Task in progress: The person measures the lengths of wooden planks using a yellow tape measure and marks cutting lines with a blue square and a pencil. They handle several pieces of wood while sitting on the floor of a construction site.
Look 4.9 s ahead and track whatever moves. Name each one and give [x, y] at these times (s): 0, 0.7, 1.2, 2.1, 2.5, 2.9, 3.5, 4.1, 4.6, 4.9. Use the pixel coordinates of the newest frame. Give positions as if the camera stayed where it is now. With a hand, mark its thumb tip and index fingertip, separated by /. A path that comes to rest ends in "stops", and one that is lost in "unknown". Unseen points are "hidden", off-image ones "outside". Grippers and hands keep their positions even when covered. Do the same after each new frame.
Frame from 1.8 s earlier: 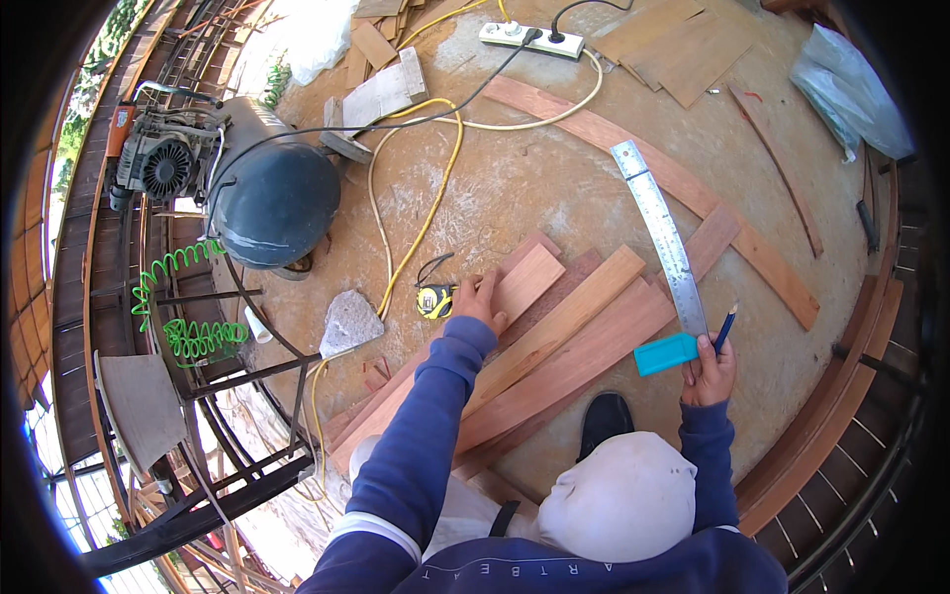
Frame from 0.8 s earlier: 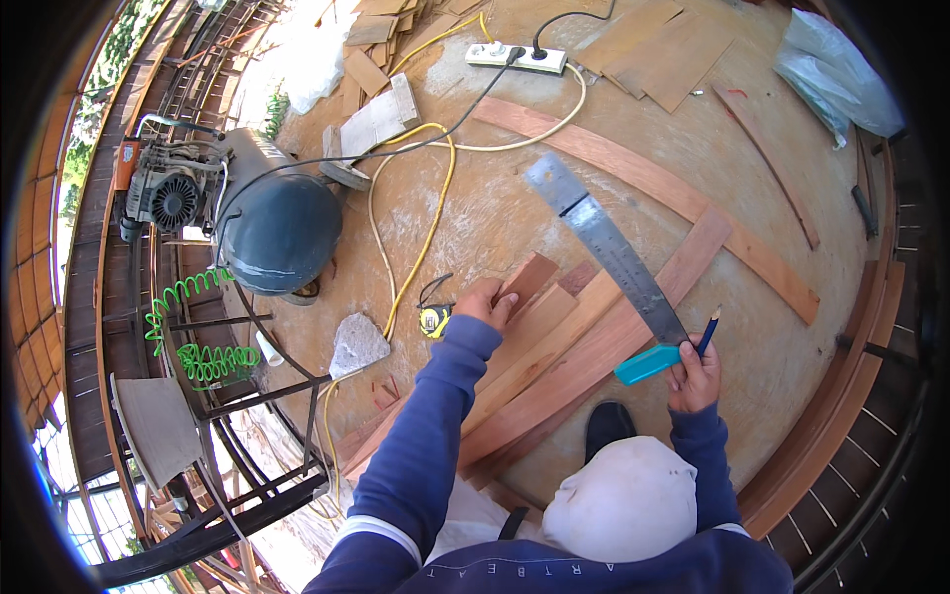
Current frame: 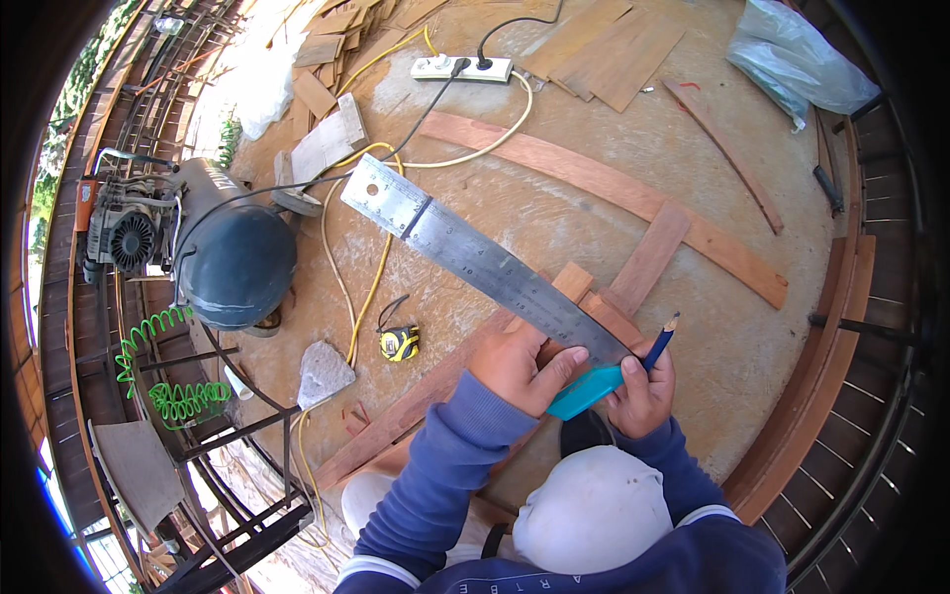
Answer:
steel try square with turquoise handle: [497, 282] [506, 276] [509, 277] [509, 279] [511, 275] [506, 273] [513, 272] [602, 294] [628, 272] [631, 256]
blue pencil: [659, 345] [679, 366] [683, 371] [682, 372] [679, 371] [677, 335] [637, 337] [688, 344] [697, 331] [701, 329]
short light reddish plank: [497, 408] [495, 408] [493, 410] [499, 406] [500, 407] [500, 402] [501, 392] [480, 359] stops
dark reddish-brown plank: [430, 394] [430, 394] [430, 394] [430, 394] [430, 394] [430, 394] [430, 394] [430, 394] [427, 392] [425, 358]
left hand: [579, 354]/[569, 339] [593, 363]/[581, 356] [598, 368]/[577, 369] [592, 366]/[578, 362] [596, 360]/[575, 364] [588, 348]/[570, 353] [586, 342]/[573, 338] [597, 339]/[589, 332] [505, 327]/[496, 319] [489, 310]/[481, 308]
right hand: [629, 356]/[632, 356] [637, 372]/[631, 369] [641, 372]/[640, 381] [638, 374]/[639, 383] [638, 375]/[635, 374] [666, 360]/[669, 341] [663, 370]/[643, 331] [674, 358]/[677, 353] [684, 345]/[686, 342] [688, 343]/[687, 335]

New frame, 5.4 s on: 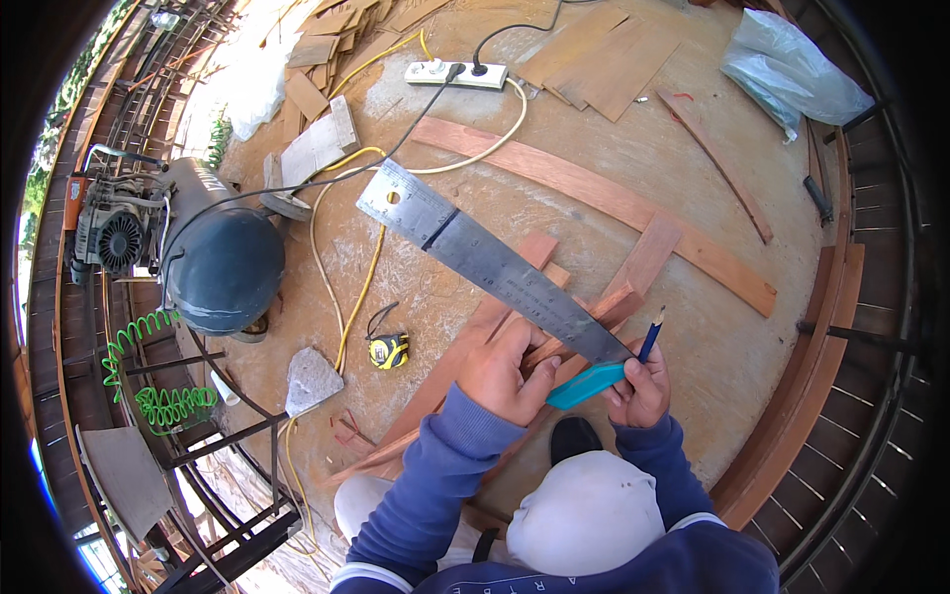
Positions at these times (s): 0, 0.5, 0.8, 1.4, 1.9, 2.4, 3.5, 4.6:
steel try square with turquoise handle: [508, 282] [511, 280] [507, 290] [522, 280] [530, 280] [530, 276] [529, 276] [551, 273]
blue pencil: [650, 337] [666, 351] [668, 354] [677, 358] [677, 361] [678, 359] [684, 353] [661, 347]
dark reddish-brown plank: [512, 389] [536, 387] [531, 393] [530, 391] [536, 389] [532, 389] [531, 387] [526, 381]
left hand: [553, 361]/[541, 347] [571, 368]/[573, 340] [595, 373]/[584, 354] [600, 367]/[588, 355] [604, 358]/[590, 340] [603, 363]/[590, 350] [604, 361]/[591, 345] [580, 328]/[570, 314]
right hand: [633, 359]/[633, 349] [641, 370]/[638, 353] [641, 373]/[638, 357] [650, 380]/[644, 336] [652, 378]/[646, 343] [651, 374]/[649, 362] [668, 370]/[663, 339] [637, 364]/[644, 346]

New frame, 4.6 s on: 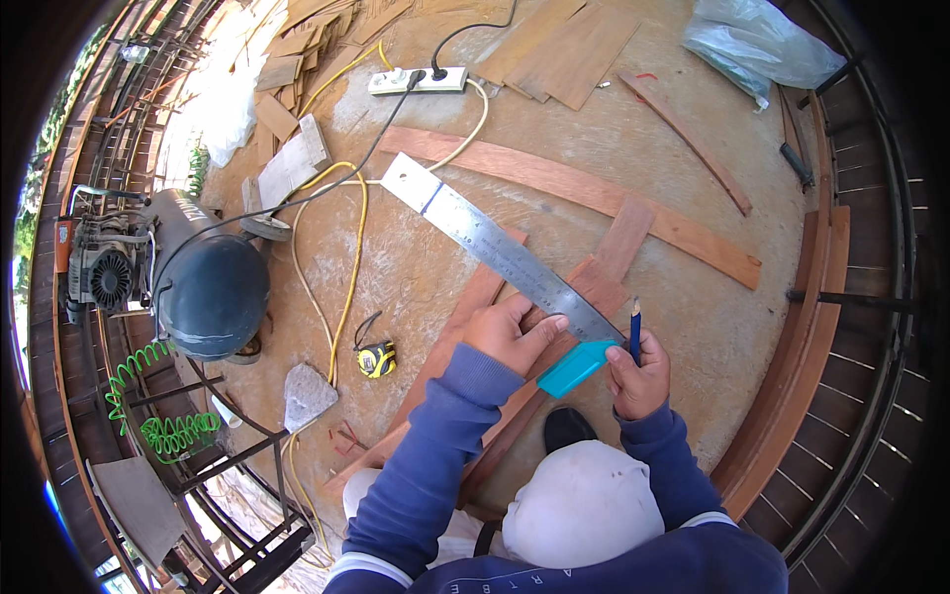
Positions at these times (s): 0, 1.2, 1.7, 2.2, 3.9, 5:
steel try square with turquoise handle: [515, 270] [699, 308] stops
blue pencil: [635, 333] [651, 377] hidden hidden [642, 381] [642, 381]
short light reddish plank: [463, 382] [463, 382] [463, 382] [467, 396] hidden outside
dark reddish-brown plank: [505, 379] [395, 405] [415, 329] stops
left hand: [550, 322]/[540, 309] [397, 437]/[369, 416] [404, 450]/[377, 430] [403, 450]/[381, 430] [453, 489]/[449, 466] [457, 426]/[453, 417]
right hand: [615, 351]/[621, 333] [663, 376]/[667, 363] [501, 325]/[505, 307] [479, 321]/[487, 309] unknown

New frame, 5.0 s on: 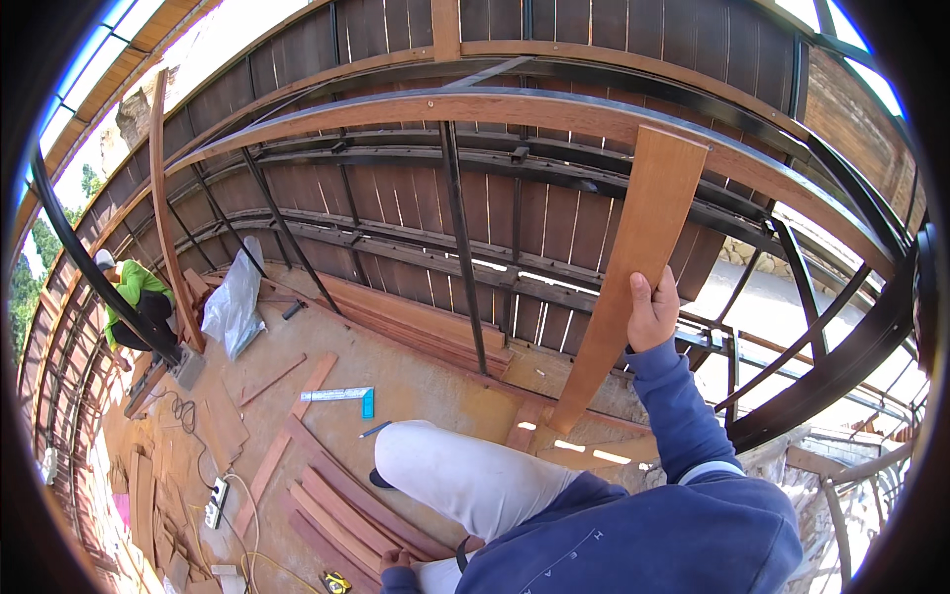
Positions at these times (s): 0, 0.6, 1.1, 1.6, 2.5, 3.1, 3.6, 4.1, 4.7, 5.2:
short light reddish plank: [631, 267] [638, 261] [641, 253] [633, 265] [309, 397] [377, 506] [299, 491] [289, 367] [407, 403] [353, 420]
wide pinkish plank: [349, 518] [349, 518] [349, 518] [349, 518] [349, 518] [349, 518] [349, 518] [349, 518] [349, 518] [378, 545]
left hand: [407, 549]/[404, 551] [404, 549]/[402, 552] [402, 550]/[401, 552] [401, 554]/[401, 556] [394, 573]/[369, 583] [495, 566]/[489, 577] [393, 530]/[396, 540] [430, 552]/[402, 567] [446, 557]/[406, 573] [442, 566]/[407, 582]
right hand: [642, 273]/[641, 263] [644, 266]/[643, 249] [650, 256]/[646, 243] [650, 252]/[648, 238] [235, 241]/[228, 240] [358, 443]/[358, 443] [327, 491]/[319, 491] [254, 345]/[260, 343] [460, 409]/[450, 391] [370, 492]/[373, 476]

